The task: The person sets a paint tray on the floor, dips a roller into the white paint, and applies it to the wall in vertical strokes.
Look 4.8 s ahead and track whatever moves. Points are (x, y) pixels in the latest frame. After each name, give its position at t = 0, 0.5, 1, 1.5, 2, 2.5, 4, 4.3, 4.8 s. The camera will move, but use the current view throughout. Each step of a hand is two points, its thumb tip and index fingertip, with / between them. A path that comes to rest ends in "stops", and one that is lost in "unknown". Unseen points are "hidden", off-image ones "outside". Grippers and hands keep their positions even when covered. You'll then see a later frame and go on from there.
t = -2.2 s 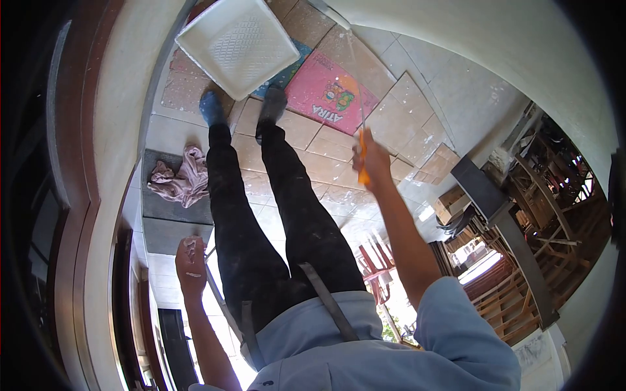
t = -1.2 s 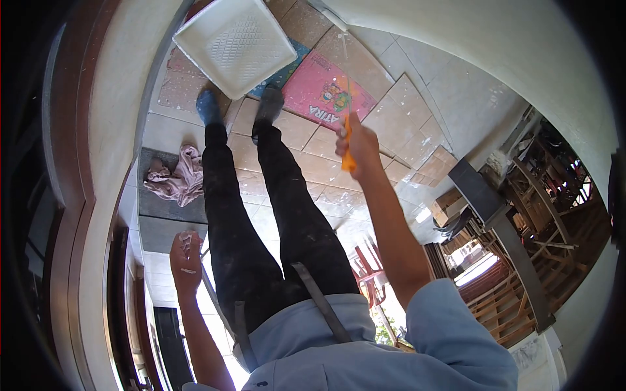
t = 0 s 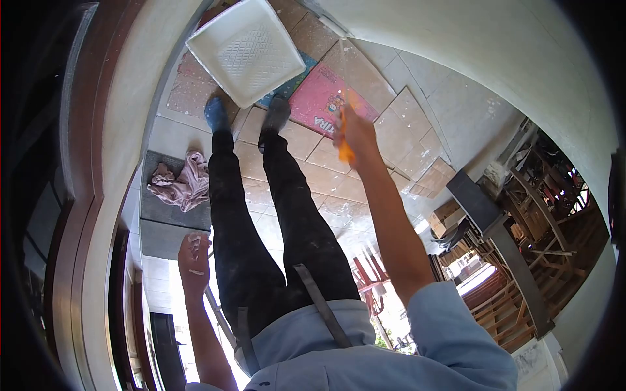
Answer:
long paint roller with orange handle: (344, 80) (331, 68) (327, 52) (334, 56) (311, 48) (313, 41) (324, 126) (291, 119) (278, 61)
left hand: (203, 237)/(205, 238) (201, 236)/(203, 239) (195, 237)/(197, 239) (196, 238)/(199, 240) (197, 240)/(199, 240) (191, 243)/(193, 244) (196, 241)/(197, 242) (187, 249)/(187, 251) (185, 255)/(187, 255)
right hand: (345, 104)/(338, 115) (321, 87)/(316, 95) (320, 55)/(318, 61) (336, 68)/(334, 76) (300, 48)/(299, 53) (306, 44)/(307, 47) (342, 198)/(341, 199) (317, 170)/(319, 176) (300, 93)/(308, 103)

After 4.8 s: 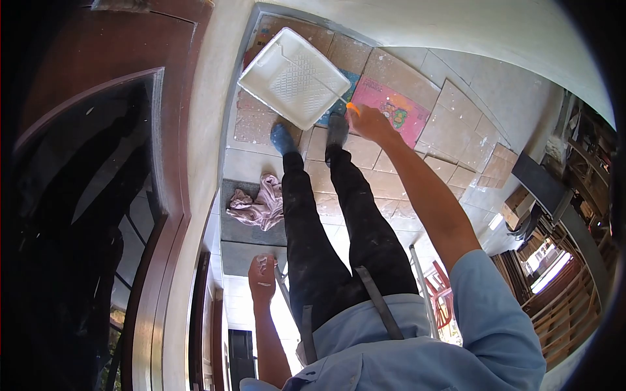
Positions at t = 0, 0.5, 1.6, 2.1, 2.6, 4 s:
long paint roller with orange handle: (323, 85) (339, 96) (353, 109) (357, 124) (357, 124) (348, 121)
left hand: (270, 257)/(271, 257) (276, 255)/(277, 256) (279, 251)/(280, 253) (278, 250)/(280, 252) stops
right hand: (349, 108)/(359, 115) (371, 123)/(379, 128) (387, 140)/(393, 143) (382, 152)/(383, 159) (382, 152)/(385, 162) (373, 150)/(375, 156)

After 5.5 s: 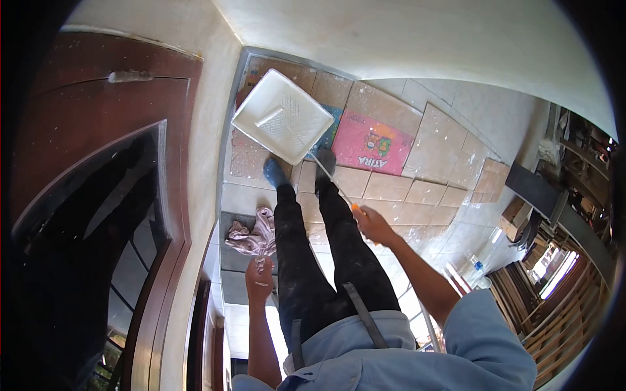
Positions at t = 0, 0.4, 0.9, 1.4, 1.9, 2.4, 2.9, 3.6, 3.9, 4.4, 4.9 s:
long paint roller with orange handle: (324, 169) (318, 165) (336, 157) (460, 267) (505, 340) (473, 296) (468, 181) (431, 125) (419, 116) (425, 114) (370, 85)
left hand: (268, 258)/(268, 260) (291, 223)/(293, 225) (345, 160)/(351, 172) (468, 275)/(456, 268) (505, 356)/(484, 334) (475, 324)/(460, 318) (481, 252)/(475, 251) (463, 211)/(463, 203) (444, 197)/(447, 187) (449, 194)/(449, 183) (408, 157)/(409, 143)
right hand: (355, 209)/(356, 220) (339, 228)/(333, 245) (345, 246)/(329, 259) outside outside outside/(426, 388) (469, 301)/(472, 289) (462, 247)/(463, 242) (447, 232)/(446, 229) (443, 223)/(448, 235) (414, 194)/(419, 205)

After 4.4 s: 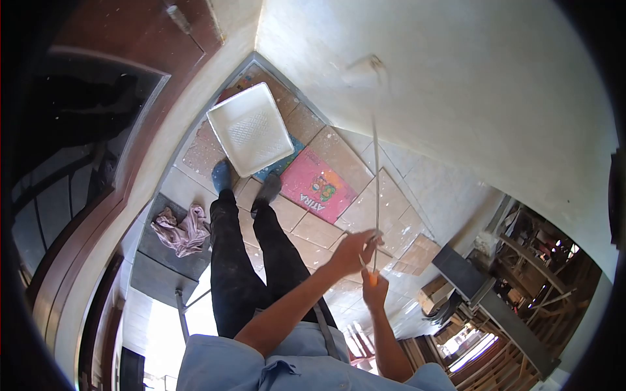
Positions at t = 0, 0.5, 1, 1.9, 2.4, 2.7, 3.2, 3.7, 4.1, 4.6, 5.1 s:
long paint roller with orange handle: (378, 171) (342, 130) (335, 122) (348, 131) (327, 105) (392, 169) (362, 127) (344, 114) (406, 175) (399, 156) (370, 124)
left hand: (376, 242)/(379, 233) (351, 197)/(355, 187) (344, 190)/(348, 179) (352, 206)/(357, 193) (340, 168)/(347, 158) (387, 245)/(391, 232) (368, 203)/(375, 192) (358, 179)/(364, 170) (398, 249)/(402, 239) (400, 233)/(406, 223) (387, 193)/(392, 182)
right hand: (363, 269)/(365, 281) (344, 235)/(346, 246) (339, 229)/(342, 240) (346, 239)/(349, 251) (342, 215)/(346, 227) (373, 268)/(374, 278) (363, 238)/(366, 250) (356, 223)/(360, 235) (385, 273)/(385, 285) (389, 260)/(391, 272) (377, 230)/(381, 244)

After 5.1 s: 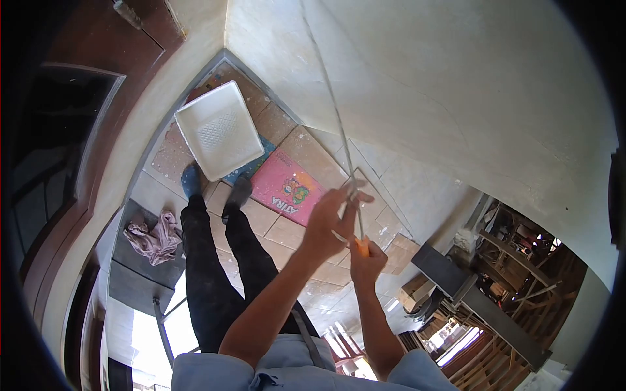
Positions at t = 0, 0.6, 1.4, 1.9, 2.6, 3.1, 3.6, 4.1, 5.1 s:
long paint roller with orange handle: (339, 122) (349, 134) (398, 168) (382, 144) (396, 189) (366, 133) (364, 153) (373, 180) (327, 136)
left hand: (358, 200)/(364, 187) (361, 219)/(369, 205) (387, 258)/(392, 245) (378, 245)/(384, 229) (377, 271)/(381, 262) (369, 230)/(375, 220) (360, 236)/(363, 222) (363, 256)/(367, 242) (338, 213)/(327, 182)
right hand: (350, 238)/(354, 253) (347, 249)/(352, 264) (376, 277)/(376, 290) (367, 268)/(368, 281) (365, 289)/(364, 299) (361, 257)/(362, 268) (353, 263)/(356, 272) (358, 282)/(357, 289) (340, 249)/(342, 255)

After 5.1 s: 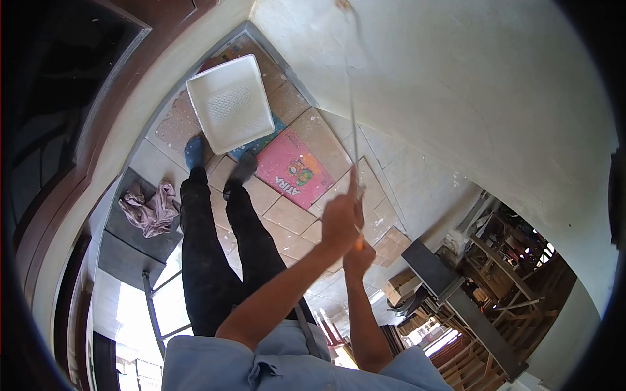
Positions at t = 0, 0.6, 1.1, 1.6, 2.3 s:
long paint roller with orange handle: (353, 122) (345, 122) (326, 102) (347, 137) (328, 110)
left hand: (359, 200)/(352, 168) (350, 196)/(341, 164) (340, 172)/(330, 138) (348, 203)/(344, 173) (334, 173)/(326, 141)
right hand: (349, 236)/(350, 243) (341, 233)/(343, 240) (330, 212)/(333, 220) (341, 233)/(343, 240) (332, 214)/(335, 222)

